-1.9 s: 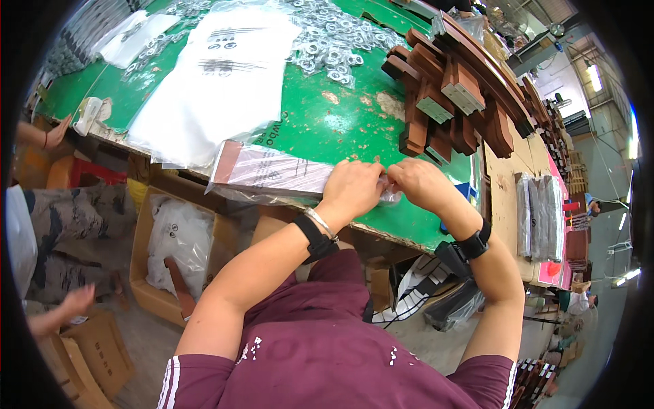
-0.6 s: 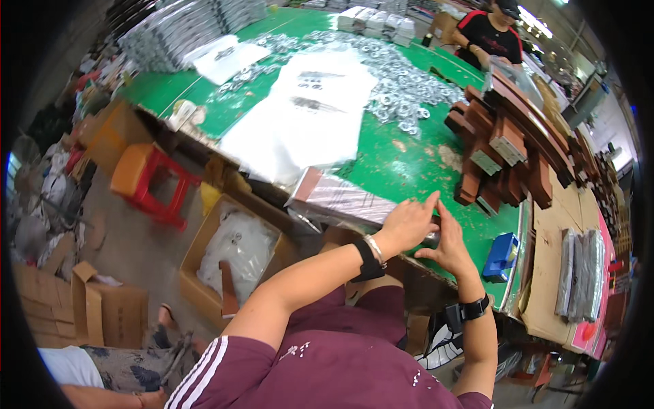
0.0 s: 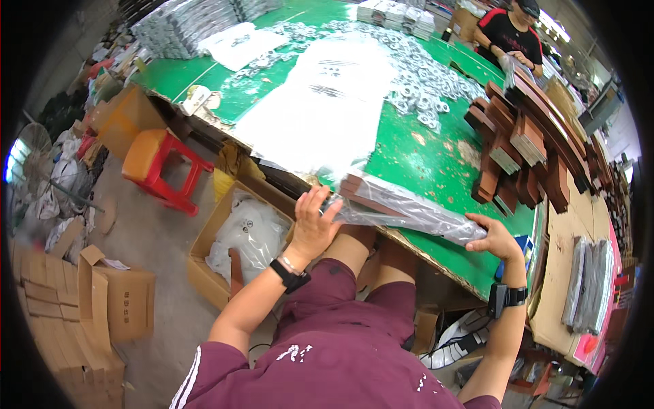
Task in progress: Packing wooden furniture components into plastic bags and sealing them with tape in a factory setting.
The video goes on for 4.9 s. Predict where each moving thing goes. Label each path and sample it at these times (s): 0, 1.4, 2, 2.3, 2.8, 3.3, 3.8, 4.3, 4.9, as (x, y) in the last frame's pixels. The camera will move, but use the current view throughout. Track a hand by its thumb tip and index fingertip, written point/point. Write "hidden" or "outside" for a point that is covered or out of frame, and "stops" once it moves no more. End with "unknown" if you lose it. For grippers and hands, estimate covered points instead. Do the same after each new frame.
wooden leg wrapped in a plastic bag: (411, 212) (391, 217) (384, 199) (390, 209) (400, 214) (393, 219) (395, 197) (400, 209) (413, 209)
left hand: (336, 221)/(337, 201) (332, 187)/(338, 196) (338, 171)/(340, 173) (356, 195)/(349, 189) (363, 214)/(351, 190) (352, 211)/(347, 210) (357, 186)/(351, 184) (356, 219)/(344, 198) (347, 218)/(338, 198)
right hand: (466, 252)/(467, 217) (410, 201)/(415, 206) (388, 188)/(397, 194) (385, 212)/(400, 209) (413, 208)/(418, 209) (380, 223)/(393, 216) (384, 194)/(394, 198) (375, 222)/(385, 225) (369, 220)/(380, 208)

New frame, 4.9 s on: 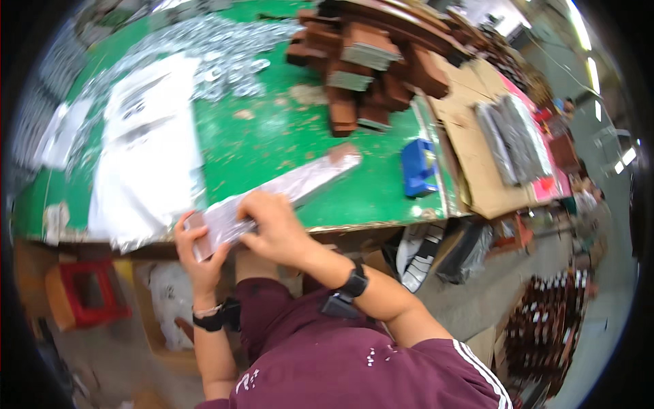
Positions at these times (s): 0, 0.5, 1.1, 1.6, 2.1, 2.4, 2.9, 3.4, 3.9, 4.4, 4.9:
wooden leg wrapped in a plastic bag: (281, 192) (276, 178) (272, 178) (271, 179) (271, 176) (267, 174) (267, 166) (236, 193) (228, 193) (238, 196) (246, 201)
strip of clear tape: hidden hidden (436, 172) (444, 181) (423, 195) (429, 192) (366, 235) (239, 201) (225, 192) (231, 188) hidden
left hand: (226, 243)/(204, 232) (236, 238)/(210, 231) (232, 237)/(207, 229) (231, 236)/(206, 227) (230, 232)/(207, 223) (221, 213)/(203, 208) (218, 196)/(205, 197) (224, 189)/(208, 190) (227, 187)/(211, 184) (240, 205)/(217, 198) (250, 227)/(223, 215)
right hand: (245, 234)/(246, 216) (440, 170)/(447, 174) (440, 166)/(442, 170) (453, 180)/(451, 187) (424, 198)/(422, 206) (428, 196)/(429, 208) (369, 240)/(384, 231) (254, 206)/(254, 196) (245, 196)/(250, 190) (247, 183)/(244, 181) (253, 193)/(234, 172)

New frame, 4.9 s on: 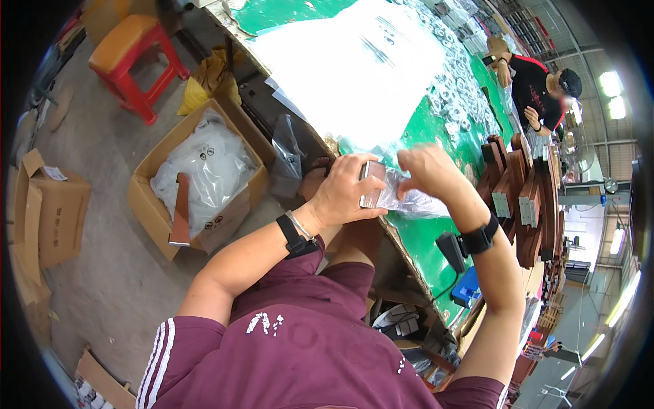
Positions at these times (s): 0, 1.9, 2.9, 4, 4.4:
wooden leg wrapped in a plastic bag: (407, 196) (396, 207) (527, 312) (495, 313) (489, 312)
left hand: (384, 210)/(383, 183) (460, 162)/(459, 155) (419, 189)/(430, 174) (318, 161)/(320, 149) (358, 21)/(356, 11)
right hand: (401, 192)/(408, 167) (425, 289)/(439, 256) (486, 347)/(499, 348) (485, 339)/(483, 341) (469, 332)/(471, 344)

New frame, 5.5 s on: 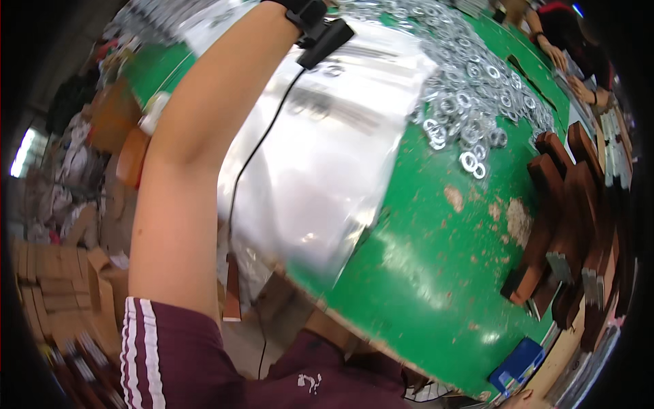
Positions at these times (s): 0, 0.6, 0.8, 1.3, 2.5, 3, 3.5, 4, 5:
stack of large plastic bags: (322, 148) (322, 148) (322, 148) (322, 148) (322, 148) (322, 148) (322, 148) (322, 148) (352, 123)
small clear plastic bag: hidden (374, 356) (402, 359) (392, 364) (411, 333) (398, 319) (390, 330) (381, 354) hidden
crumpled clear plastic bag: hidden (294, 238) (294, 238) hidden (264, 278) (265, 282) hidden hidden hidden
left hand: outside outside (337, 310)/(347, 301) (344, 242)/(345, 235) (271, 282)/(263, 278) (277, 278)/(276, 276) (306, 334)/(304, 332) (301, 333)/(296, 327) (335, 61)/(298, 63)
right hand: (522, 388)/(532, 388) (390, 404)/outside (434, 349)/(418, 331) (413, 353)/(428, 334) (439, 315)/(429, 293) (415, 299)/(410, 286) (398, 317)/(394, 305) (398, 338)/(396, 324) (390, 133)/(392, 138)

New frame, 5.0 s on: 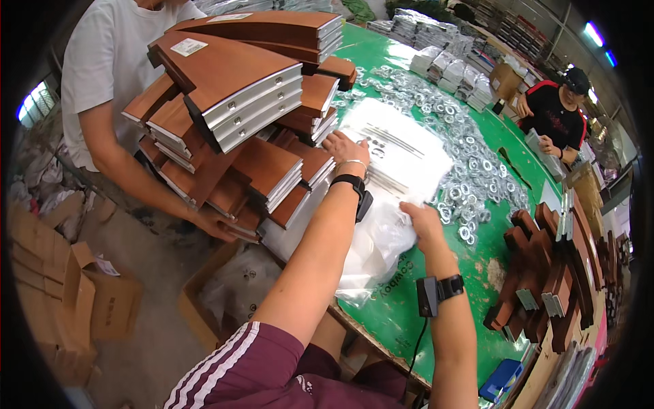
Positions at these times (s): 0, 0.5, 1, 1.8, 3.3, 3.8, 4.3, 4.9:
stack of large plastic bags: (370, 194) (375, 235) (381, 265) (370, 249) (344, 210) stops
small clear plastic bag: hidden hidden hidden hidden (465, 320) (426, 330) (431, 327) (418, 285)
left hand: (361, 139)/(329, 133) (380, 175)/(355, 168) (396, 197)/(371, 191) (360, 196)/(331, 172) (437, 305)/(455, 258) (377, 304)/(393, 281) (420, 349)/(455, 330) (414, 338)/(434, 309)
right hand: (399, 206)/(398, 209) (428, 242)/(428, 231) (442, 273)/(444, 257) (419, 245)/(419, 240) (505, 328)/(505, 321) (470, 340)/(470, 337) (475, 312)/(473, 306) (570, 294)/(579, 283)

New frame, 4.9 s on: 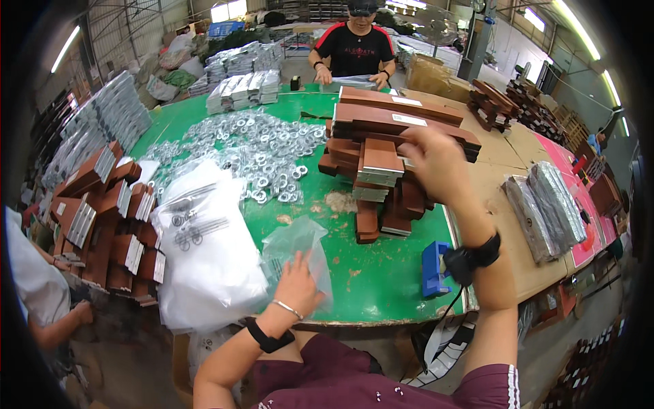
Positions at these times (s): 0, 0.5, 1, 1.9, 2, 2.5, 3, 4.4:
small clear plastic bag: (296, 258) (326, 276) (326, 276) (326, 276) (326, 276) (280, 212) (269, 208) (327, 274)
brown wooden leg with a label: (404, 123) (406, 121) (407, 121) (430, 117) (401, 124) (334, 222) (319, 219) (323, 256)
left hand: (321, 297)/(315, 265) (312, 282)/(309, 267) (284, 283)/(276, 250) (276, 234)/(266, 211) (262, 235)/(253, 215) (313, 274)/(302, 244) (286, 246)/(270, 223) (304, 322)/(318, 311)
right hand: (402, 153)/(408, 138) (450, 147)/(453, 124) (455, 149)/(453, 127) (449, 119)/(454, 107) (424, 165)/(422, 142) (348, 263)/(354, 260) (329, 265)/(331, 259) (362, 285)/(377, 259)

